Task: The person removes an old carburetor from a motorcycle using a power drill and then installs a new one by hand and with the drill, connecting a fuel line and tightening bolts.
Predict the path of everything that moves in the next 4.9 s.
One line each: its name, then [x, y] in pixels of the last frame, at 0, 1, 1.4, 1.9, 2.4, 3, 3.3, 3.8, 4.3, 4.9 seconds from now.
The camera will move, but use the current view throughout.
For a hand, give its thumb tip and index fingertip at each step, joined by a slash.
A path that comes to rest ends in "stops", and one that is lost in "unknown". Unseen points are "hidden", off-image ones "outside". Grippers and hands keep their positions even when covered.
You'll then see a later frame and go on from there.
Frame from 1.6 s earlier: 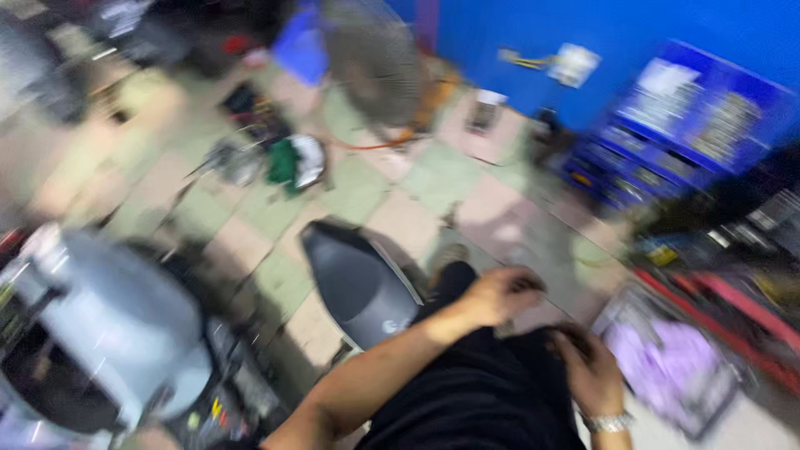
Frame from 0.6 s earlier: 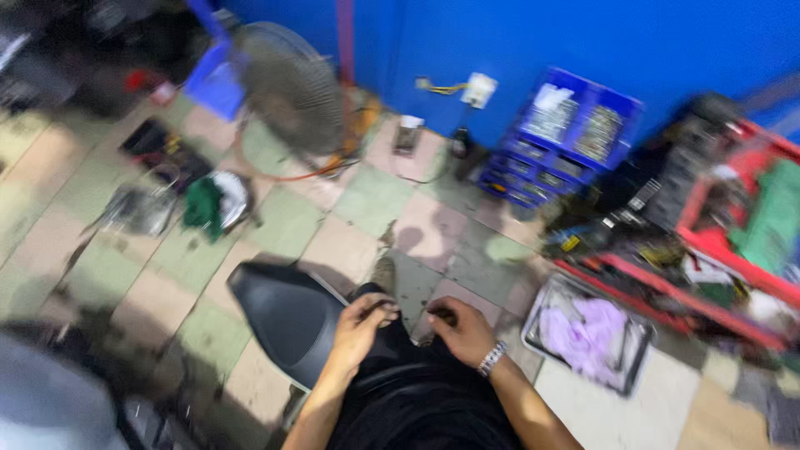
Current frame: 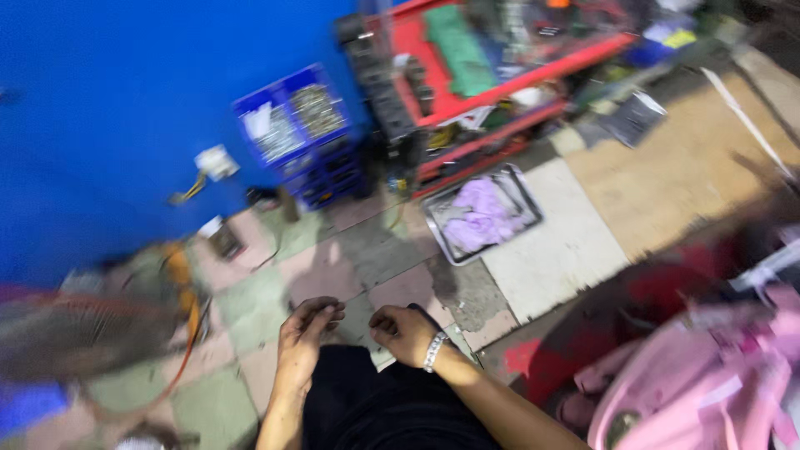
left hand: [330, 310]/[336, 301] [412, 275]/[417, 275] [480, 267]/[480, 268] [665, 245]/[662, 260] outside outside outside outside outside outside
right hand: [374, 332]/[375, 323] [431, 312]/[436, 308] [535, 316]/[538, 313] [627, 320]/[622, 322] outside/[795, 215] outside outside outside outside outside

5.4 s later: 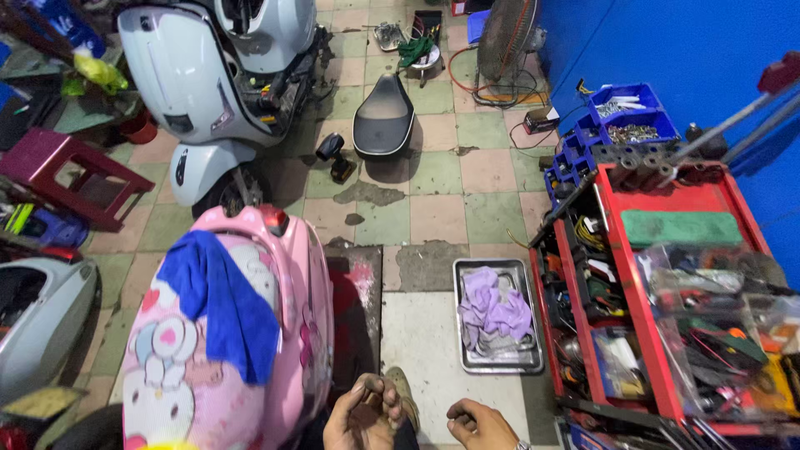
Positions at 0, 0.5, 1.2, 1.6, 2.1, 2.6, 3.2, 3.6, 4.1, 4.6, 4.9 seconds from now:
left hand: [357, 384]/[377, 387] [225, 106]/[276, 92] outside outside [40, 69]/[56, 57] [98, 106]/[106, 98] outside outside [40, 58]/[47, 60] [15, 101]/[22, 104] [2, 82]/[10, 85]
right hand: [452, 427]/[455, 420] [410, 281]/[413, 278] [398, 133]/[400, 133] [371, 121]/[373, 122] [305, 108]/[307, 110] [205, 87]/[206, 90] [67, 133]/[71, 134] [54, 111]/[63, 112] [124, 95]/[129, 97] [40, 68]/[46, 69] [9, 50]/[16, 51]

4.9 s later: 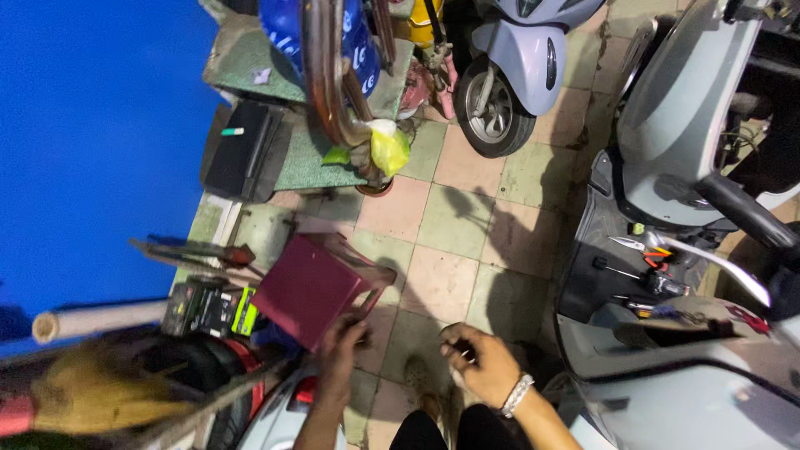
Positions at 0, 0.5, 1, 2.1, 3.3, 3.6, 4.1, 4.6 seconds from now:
left hand: [362, 322]/[364, 314] [432, 177]/[430, 185] [427, 115]/[422, 107] outside/[564, 410] outside outside outside outside
right hand: [443, 351]/[443, 337] [455, 163]/[457, 163] [455, 151]/[458, 149] outside outside outside outside outside

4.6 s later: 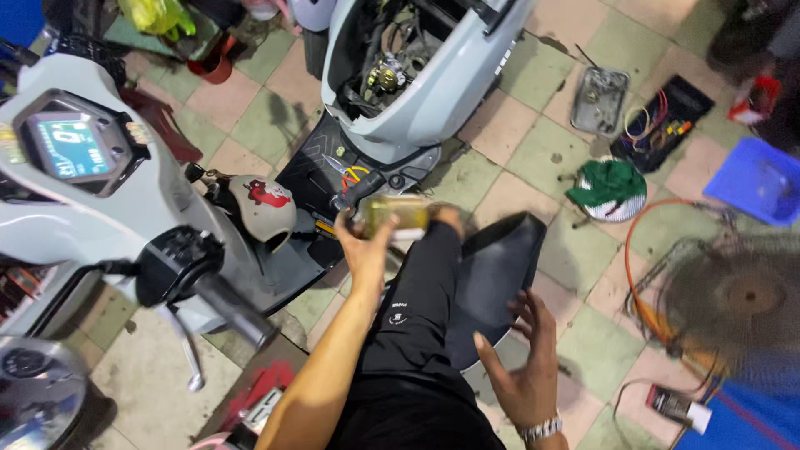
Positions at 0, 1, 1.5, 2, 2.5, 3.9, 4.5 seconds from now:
open jar of yellow grease: [395, 217] [323, 174] stops
left hand: [392, 224]/[347, 213] [337, 178]/[298, 183] [316, 159]/[298, 174] [358, 89]/[359, 91] [368, 90]/[368, 91] [367, 93]/[363, 97] [368, 91]/[363, 96]
right hand: [477, 336]/[533, 287] [441, 108]/[445, 88] [421, 39]/[416, 29] [427, 87]/[417, 94] [425, 81]/[426, 76] [432, 80]/[433, 79] [432, 85]/[431, 83]

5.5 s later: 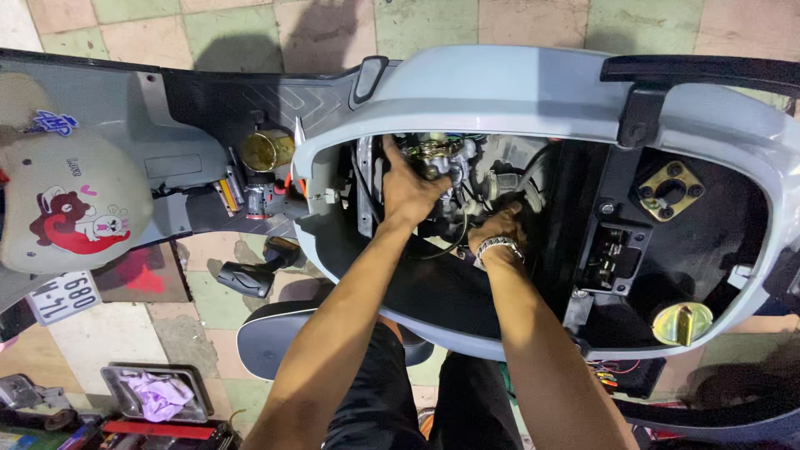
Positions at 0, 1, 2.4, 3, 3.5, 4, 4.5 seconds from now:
silver carburetor with brass cap: [438, 160] [405, 190] [459, 161] [405, 182] [408, 176] [403, 171] [398, 175]
red and white spray can with black cap: hidden hidden outside [734, 282] stops
left hand: [446, 185]/[377, 135] [410, 214]/[332, 166] [474, 183]/[422, 135] [416, 205]/[352, 158] [419, 198]/[356, 146] [419, 195]/[353, 148] [418, 186]/[351, 146]
right hand: [476, 234]/[521, 205] [415, 276]/[428, 258] outside [605, 301]/[646, 278] [519, 314]/[528, 291] [491, 313]/[500, 283] [468, 227]/[475, 222]

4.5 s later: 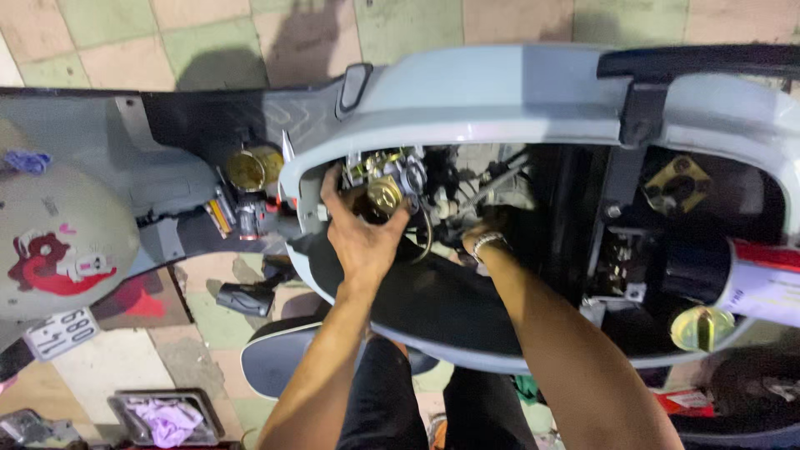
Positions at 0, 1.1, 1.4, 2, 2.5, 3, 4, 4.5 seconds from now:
silver carburetor with brass cap: [386, 185] [410, 163] [437, 173] [430, 164] stops
black hose with metal fitting: hidden [480, 218] [481, 202] [474, 193] [464, 206] [463, 204] [477, 197] [466, 211]
left hand: [408, 196]/[335, 159] [423, 174]/[358, 149] [448, 199]/[387, 153] [415, 204]/[401, 161] [433, 229]/[447, 198] [430, 233]/[443, 195] [444, 246]/[460, 195] [424, 209]/[442, 190]
right hand: [466, 228]/[473, 222] [458, 223]/[482, 226] [468, 208]/[482, 191] [483, 195]/[477, 185] [468, 209]/[462, 195] [464, 209]/[459, 192] [479, 197]/[477, 191] [471, 221]/[468, 201]

